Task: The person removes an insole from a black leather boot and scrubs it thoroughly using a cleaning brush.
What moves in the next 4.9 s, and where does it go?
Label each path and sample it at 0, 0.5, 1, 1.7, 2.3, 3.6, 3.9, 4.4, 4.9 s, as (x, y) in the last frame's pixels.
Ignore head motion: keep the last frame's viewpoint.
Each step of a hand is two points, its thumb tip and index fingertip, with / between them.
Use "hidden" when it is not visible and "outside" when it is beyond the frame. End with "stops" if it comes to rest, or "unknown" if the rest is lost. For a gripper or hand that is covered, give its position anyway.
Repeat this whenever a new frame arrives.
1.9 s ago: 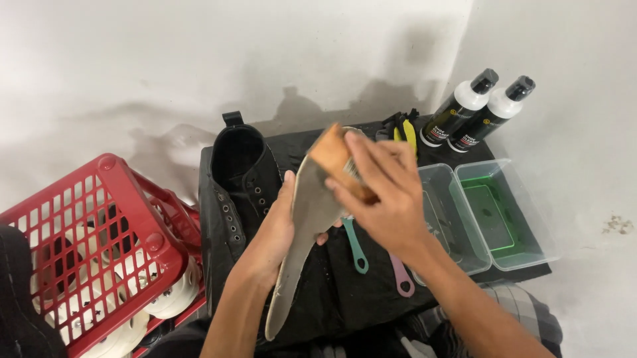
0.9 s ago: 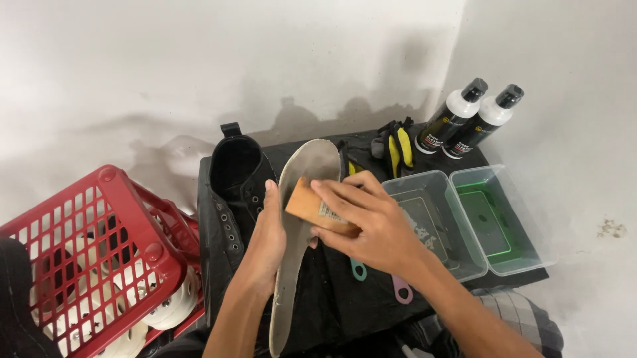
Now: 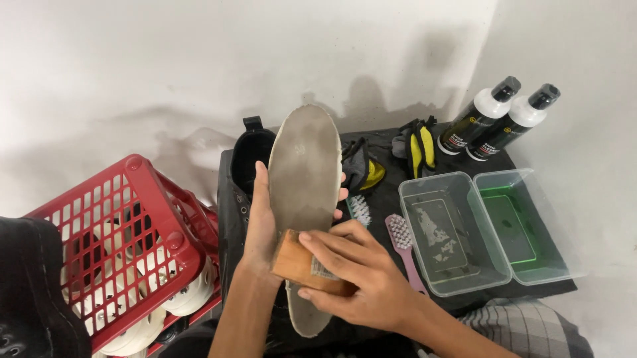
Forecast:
grey-beige shoe insole: (305, 217) (303, 225) (305, 230) (292, 223) (287, 221) (317, 231) (311, 244) (313, 239) (317, 244)
wooden cleaning brush: (312, 265) (318, 246) (319, 240) (310, 281) (305, 285) (347, 189) (339, 206) (359, 175) (372, 161)
left hand: (258, 162)/(334, 177) (259, 162)/(333, 172) (264, 166)/(334, 175) (243, 161)/(317, 163) (240, 161)/(310, 164) (292, 173)/(348, 180) (292, 173)/(344, 206) (292, 170)/(348, 194) (297, 174)/(354, 206)
right hand: (297, 289)/(306, 236) (308, 265)/(317, 218) (306, 262)/(316, 211) (297, 305)/(298, 250) (292, 311)/(294, 257) (336, 209)/(349, 166) (333, 225)/(335, 188) (349, 191)/(365, 152) (360, 172)/(381, 137)

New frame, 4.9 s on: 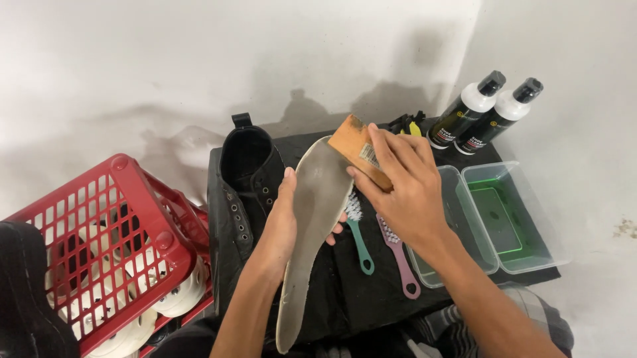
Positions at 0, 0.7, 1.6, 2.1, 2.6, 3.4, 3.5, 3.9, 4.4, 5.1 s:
grey-beige shoe insole: (309, 237) (315, 237) (318, 223) (287, 201) (298, 197) (287, 206) (285, 211) (285, 204) stops
wooden cleaning brush: (362, 153) (354, 160) (350, 163) (309, 234) (312, 214) (321, 227) (315, 248) (319, 232) (317, 251) (311, 252)
left hand: (288, 167)/(345, 199) (295, 170)/(351, 203) (284, 165)/(345, 171) (233, 158)/(307, 155) (251, 159)/(325, 163) (237, 156)/(311, 156) (234, 158)/(304, 156) (235, 155)/(304, 153) (237, 155)/(305, 152) (240, 154)/(309, 155)
right hand: (351, 164)/(370, 129) (345, 175)/(363, 137) (339, 180)/(356, 140) (300, 254)/(310, 204) (297, 238)/(318, 188) (309, 250)/(320, 196) (303, 273)/(304, 216) (306, 256)/(313, 201) (308, 277)/(307, 220) (305, 275)/(302, 219)

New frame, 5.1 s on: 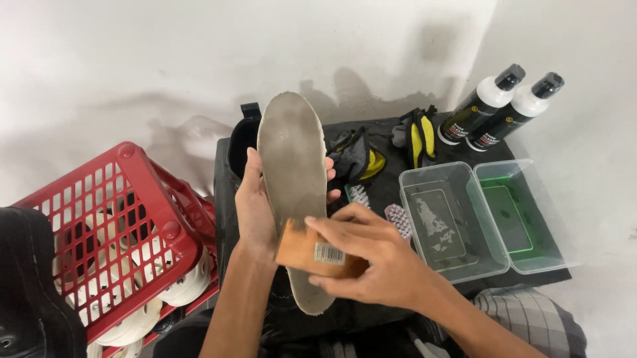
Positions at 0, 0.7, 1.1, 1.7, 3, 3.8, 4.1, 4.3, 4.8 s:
grey-beige shoe insole: (299, 201) (299, 202) (296, 200) (297, 194) (309, 200) (316, 229) (318, 231) (318, 232) (318, 237)
wooden cleaning brush: (321, 250) (331, 239) (325, 241) (326, 248) (338, 209) (372, 163) (378, 161) (372, 172) (349, 197)
left hand: (252, 147)/(322, 150) (255, 145)/(324, 155) (249, 145)/(318, 147) (250, 148)/(319, 146) (269, 146)/(341, 165) (303, 160)/(357, 197) (304, 158)/(356, 194) (305, 161)/(358, 191) (306, 164)/(351, 214)
right hand: (315, 273)/(314, 216) (324, 268)/(316, 209) (316, 272)/(313, 208) (325, 267)/(305, 219) (337, 230)/(325, 178) (362, 182)/(373, 128) (369, 184)/(373, 130) (366, 196)/(361, 140) (340, 221)/(334, 172)

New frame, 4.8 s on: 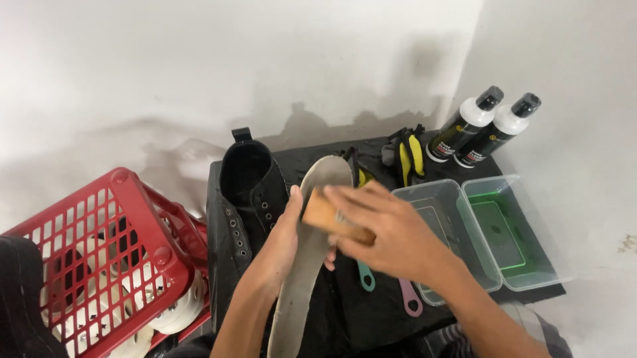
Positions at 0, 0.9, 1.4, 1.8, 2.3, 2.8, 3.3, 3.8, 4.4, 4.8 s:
grey-beige shoe insole: (309, 257) (315, 258) (314, 253) (310, 245) (305, 236) (316, 222) (276, 198) (313, 206) (284, 190) (280, 195)
wooden cleaning brush: (338, 216) (341, 193) (353, 168) (357, 171) (317, 244) (343, 207) (312, 270) (317, 253) (315, 256) (311, 264)
left hand: (295, 185)/(341, 233) (301, 188)/(351, 229) (297, 186)/(348, 242) (284, 182)/(347, 210) (256, 176)/(313, 192) (288, 182)/(326, 184) (232, 172)/(269, 171) (259, 177)/(317, 200) (239, 173)/(309, 167) (240, 171)/(302, 160)
right hand: (331, 240)/(323, 192) (331, 213)/(331, 174) (341, 183)/(346, 149) (344, 191)/(349, 151) (308, 267)/(299, 230) (324, 222)/(334, 185) (298, 297)/(290, 252) (300, 279)/(295, 234) (298, 283)/(295, 235) (297, 289)/(289, 242)

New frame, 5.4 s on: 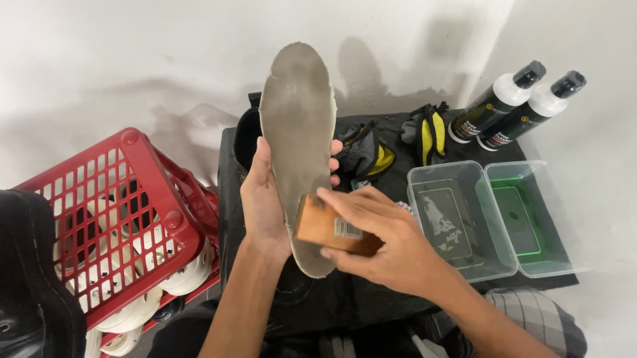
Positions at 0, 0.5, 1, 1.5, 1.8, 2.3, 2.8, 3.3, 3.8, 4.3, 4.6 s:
grey-beige shoe insole: (302, 159) (301, 156) (301, 159) (299, 157) (347, 186) (333, 194) (335, 200) (332, 201) (340, 193) stops
wooden cleaning brush: (338, 225) (341, 227) (342, 244) (343, 250) (399, 145) (362, 179) (359, 186) (361, 175) (381, 160) (397, 146) (379, 169)
left hand: (263, 135)/(328, 134) (263, 137)/(326, 137) (262, 142)/(326, 139) (258, 140)/(325, 138) (327, 159)/(377, 176) (313, 157)/(353, 208) (317, 162)/(351, 208) (312, 165)/(356, 202) (316, 160)/(361, 196) (318, 153)/(362, 205) (312, 156)/(363, 193)
right hand: (324, 253)/(322, 189) (327, 242)/(328, 191) (335, 272)/(317, 213) (334, 281)/(314, 218) (378, 160)/(408, 109) (351, 194)/(361, 145) (342, 210)/(352, 151) (345, 191)/(350, 141) (368, 175)/(373, 127) (376, 160)/(393, 110) (360, 181)/(361, 141)

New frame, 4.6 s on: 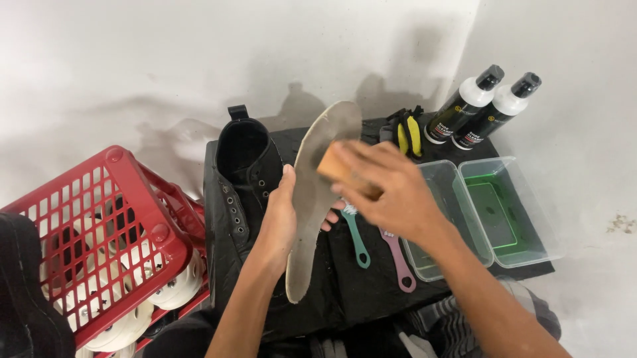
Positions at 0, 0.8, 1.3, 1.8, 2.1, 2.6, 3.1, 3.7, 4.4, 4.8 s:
grey-beige shoe insole: (314, 199) (284, 172) (274, 174) (266, 167) (297, 183) (310, 185) (317, 189) stops
wooden cleaning brush: (350, 173) (328, 232) (327, 244) (341, 254) (433, 158) (509, 188) (491, 199) (489, 200) (492, 175) (447, 200)
left hand: (287, 164)/(338, 197) (241, 152)/(309, 153) (232, 160)/(297, 152) (225, 156)/(286, 142) (261, 157)/(317, 152) (278, 176)/(333, 159) (286, 177)/(337, 158) stops
right hand: (335, 186)/(331, 148) (315, 257)/(299, 214) (318, 272)/(293, 218) (338, 286)/(310, 223) (425, 189)/(432, 137) (493, 193)/(518, 179) (475, 207)/(495, 196) (471, 208)/(497, 194) (473, 178)/(500, 160) (434, 208)/(453, 190)

